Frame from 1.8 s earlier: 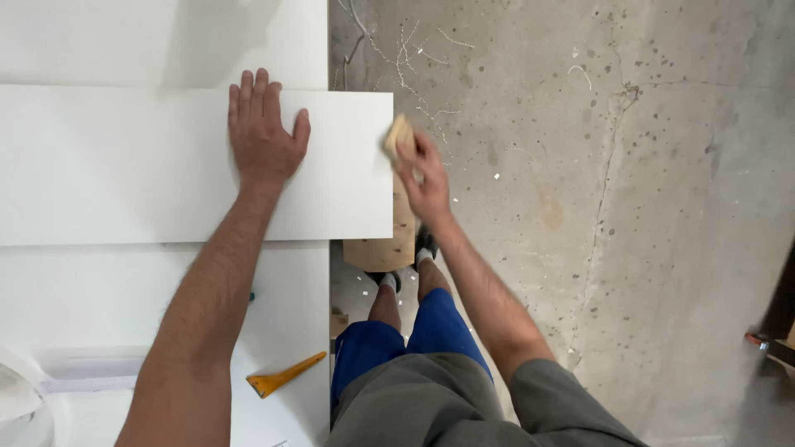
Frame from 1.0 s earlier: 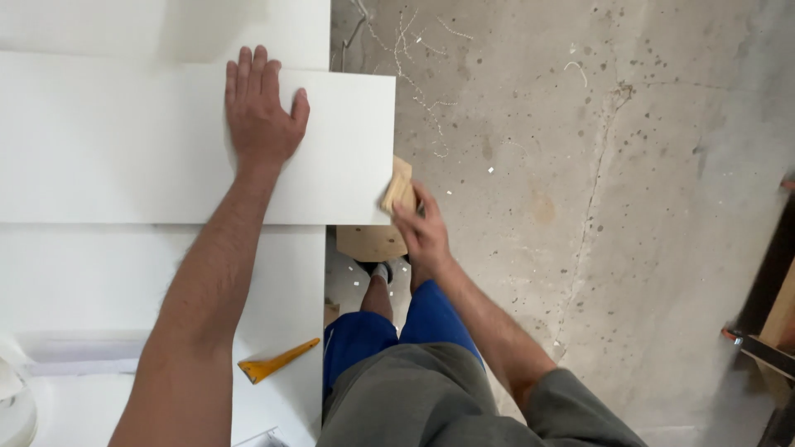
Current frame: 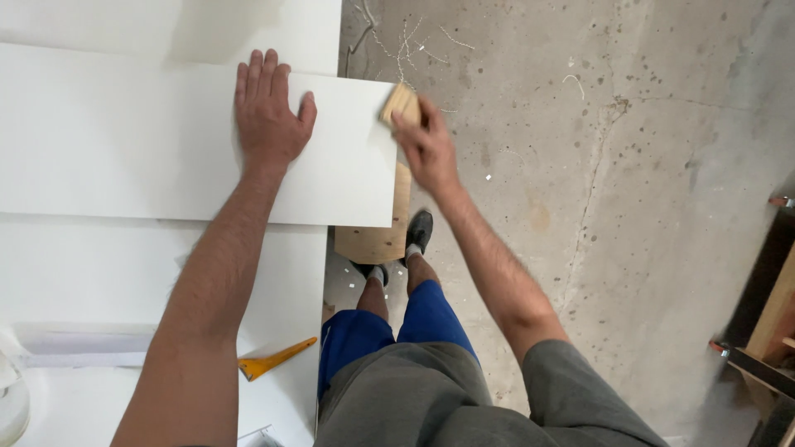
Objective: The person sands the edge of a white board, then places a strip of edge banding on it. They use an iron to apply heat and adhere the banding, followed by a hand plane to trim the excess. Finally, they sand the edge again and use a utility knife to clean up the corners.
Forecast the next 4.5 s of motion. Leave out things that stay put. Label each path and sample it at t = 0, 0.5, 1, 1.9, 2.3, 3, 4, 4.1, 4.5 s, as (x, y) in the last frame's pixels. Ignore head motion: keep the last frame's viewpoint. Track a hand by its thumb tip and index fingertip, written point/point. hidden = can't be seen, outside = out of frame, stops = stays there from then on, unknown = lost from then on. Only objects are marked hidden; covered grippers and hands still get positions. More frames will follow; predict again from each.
wooden sanding block: (400, 108) (385, 141) (375, 193) (267, 318) stops
left hand: (306, 93)/(287, 67) (303, 95)/(283, 69) (303, 96)/(282, 70) (305, 94)/(285, 70) (301, 96)/(282, 71) (302, 95)/(284, 69) (336, 141)/(287, 125) (367, 182)/(323, 174) (359, 234)/(363, 226)
right hand: (397, 133)/(392, 113) (377, 155)/(384, 128) (366, 206)/(372, 183) (421, 128)/(379, 130) (379, 77)/(383, 77) (384, 220)/(388, 225) (382, 85)/(383, 84) (384, 82)/(391, 84) (381, 48)/(390, 56)

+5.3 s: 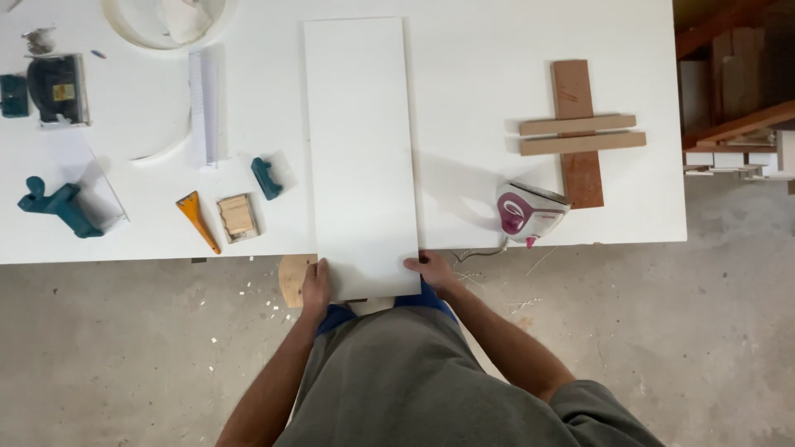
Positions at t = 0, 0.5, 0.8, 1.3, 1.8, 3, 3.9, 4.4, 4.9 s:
white laminated board: (361, 155) (363, 160) (354, 157) (328, 169) (304, 115) (430, 133) (431, 134) (426, 137) (434, 139)
left hand: (322, 259)/(326, 268) (319, 254)/(322, 263) (322, 252)/(321, 261) (347, 147)/(364, 142) (284, 72)/(280, 58) (423, 127)/(415, 116) (425, 128)/(416, 119) (419, 133)/(410, 124) (351, 135)/(348, 117)
right hand: (402, 259)/(409, 257) (401, 257)/(410, 257) (388, 264)/(408, 269) (342, 279)/(361, 279) (412, 227)/(430, 227) (600, 107)/(606, 94) (596, 109)/(600, 97) (587, 113)/(588, 97) (616, 134)/(643, 95)

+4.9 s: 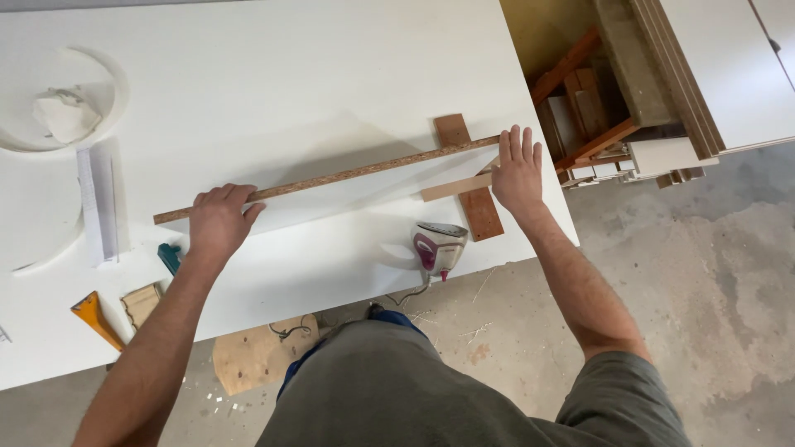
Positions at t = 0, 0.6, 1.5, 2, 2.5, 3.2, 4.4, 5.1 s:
long white edge banding strip: (72, 148) (72, 148) (72, 148) (61, 147) (64, 152) (116, 277) (330, 179) (350, 179)
left hand: (258, 205)/(252, 189) (154, 241)/(127, 228) (139, 267)/(125, 252) (81, 155)/(87, 155) (85, 151)/(74, 149) (141, 282)/(145, 273) (156, 215)/(155, 214) (163, 220)/(162, 220)
right hand: (495, 168)/(506, 134) (362, 202)/(372, 166) (152, 317)/(150, 290) (258, 279)/(274, 286) (246, 280)/(265, 288) (202, 287)/(196, 229) (503, 138)/(506, 136) (511, 135)/(511, 136)

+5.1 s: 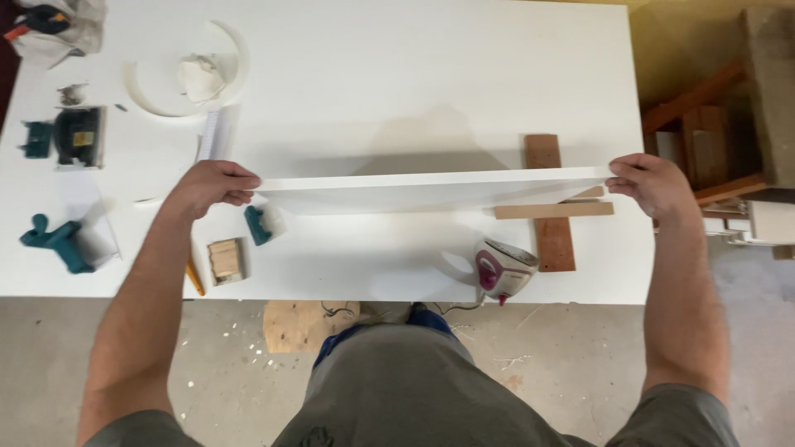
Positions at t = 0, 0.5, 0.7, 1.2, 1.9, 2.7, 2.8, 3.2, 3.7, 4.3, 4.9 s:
long white edge banding strip: (432, 179) (424, 183) (426, 184) (431, 182) (416, 182) (426, 180) (422, 182) (438, 181) (466, 180) (449, 181) (418, 181)
folded white paper sheet: (214, 137) (214, 137) (214, 137) (214, 137) (211, 149) (250, 50) (355, 50) (505, 195) (507, 129) (496, 115) (508, 176)
left hand: (257, 183)/(256, 182) (242, 188)/(241, 186) (241, 189)/(239, 184) (246, 185)/(244, 182) (210, 187)/(213, 193) (227, 114)/(225, 78) (308, 99)/(310, 100) (486, 196)/(478, 194) (484, 149)/(485, 145) (455, 129)/(465, 126) (484, 211)/(491, 184)

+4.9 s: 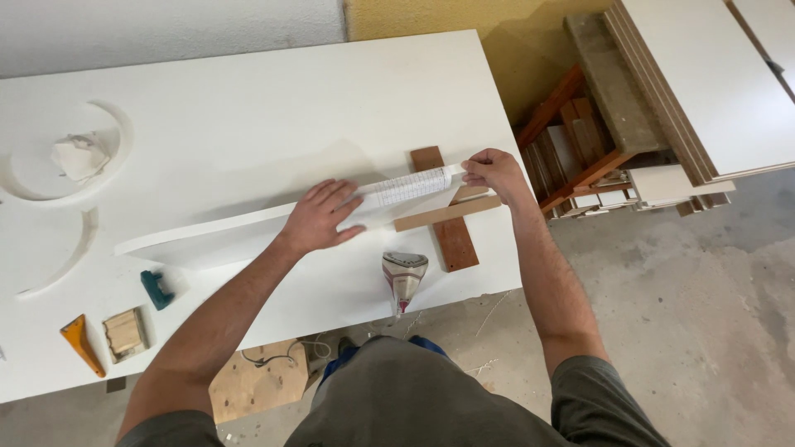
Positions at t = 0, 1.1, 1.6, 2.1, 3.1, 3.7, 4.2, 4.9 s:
long white edge banding strip: (288, 210) (292, 209) (297, 206) (293, 207) (287, 205) (287, 206) (283, 209) (267, 215)
folded white paper sheet: (400, 190) (418, 178) (425, 175) (432, 170) (420, 171) (418, 165) (388, 169) (328, 188)
white and purple clothes iron: (404, 281) (404, 281) (404, 281) (404, 281) (480, 165) (473, 160) (451, 164) (381, 182)
left hand: (363, 225)/(362, 199) (378, 195)/(381, 195) (398, 196)/(398, 194) (403, 186)/(403, 187) (403, 183)/(405, 184) (402, 186)/(401, 186) (373, 196)/(372, 194) (332, 206)/(330, 202)
right hand: (463, 166)/(469, 164) (462, 173)/(462, 172) (460, 175)/(463, 172) (409, 318)/(415, 298) (463, 147)/(498, 144) (462, 151)/(487, 137) (441, 160)/(465, 144) (364, 177)/(388, 161)

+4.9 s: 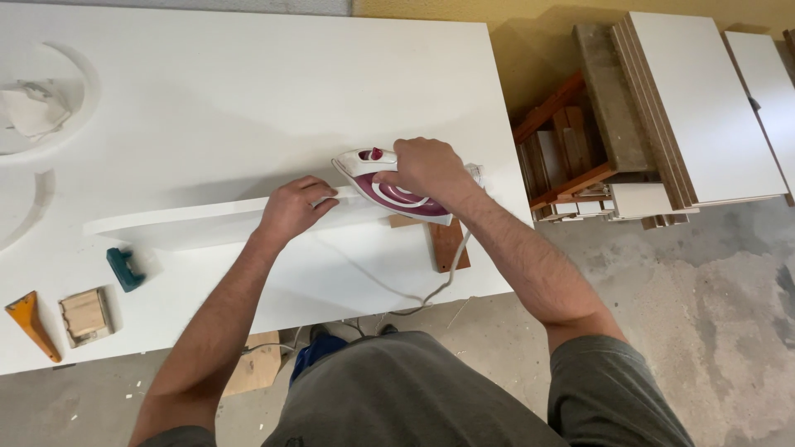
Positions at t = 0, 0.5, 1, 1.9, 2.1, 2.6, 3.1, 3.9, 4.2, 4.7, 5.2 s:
long white edge banding strip: (263, 204) (285, 199) (294, 198) (282, 198) (281, 198) (281, 196) (292, 194) (285, 195) (287, 195) (295, 195) (295, 195)
folded white paper sheet: (360, 199) (421, 215) (421, 215) (421, 215) (421, 215) (421, 215) (421, 215) (421, 215) (421, 215) (421, 215) (351, 210)
white and purple clothes iron: (393, 184) (432, 175) (490, 171) (443, 176) (424, 181) (393, 185) (489, 169) (429, 181) (411, 182) (457, 173) (417, 183)
left hand: (334, 200)/(333, 196) (333, 199)/(330, 199) (333, 201)/(351, 193) (332, 201)/(346, 196) (332, 201)/(343, 197) (336, 200)/(332, 199) (336, 200)/(334, 196) (335, 204)/(336, 196) (338, 205)/(337, 197) (338, 208)/(336, 205) (347, 212)/(344, 215)
right hand: (379, 179)/(403, 163) (422, 171)/(449, 154) (485, 164)/(509, 150) (435, 172)/(462, 157) (411, 176)/(439, 161) (378, 180)/(405, 163) (484, 166)/(508, 147) (420, 180)/(441, 160) (401, 181)/(421, 161) (447, 175)/(471, 152) (405, 179)/(430, 160)

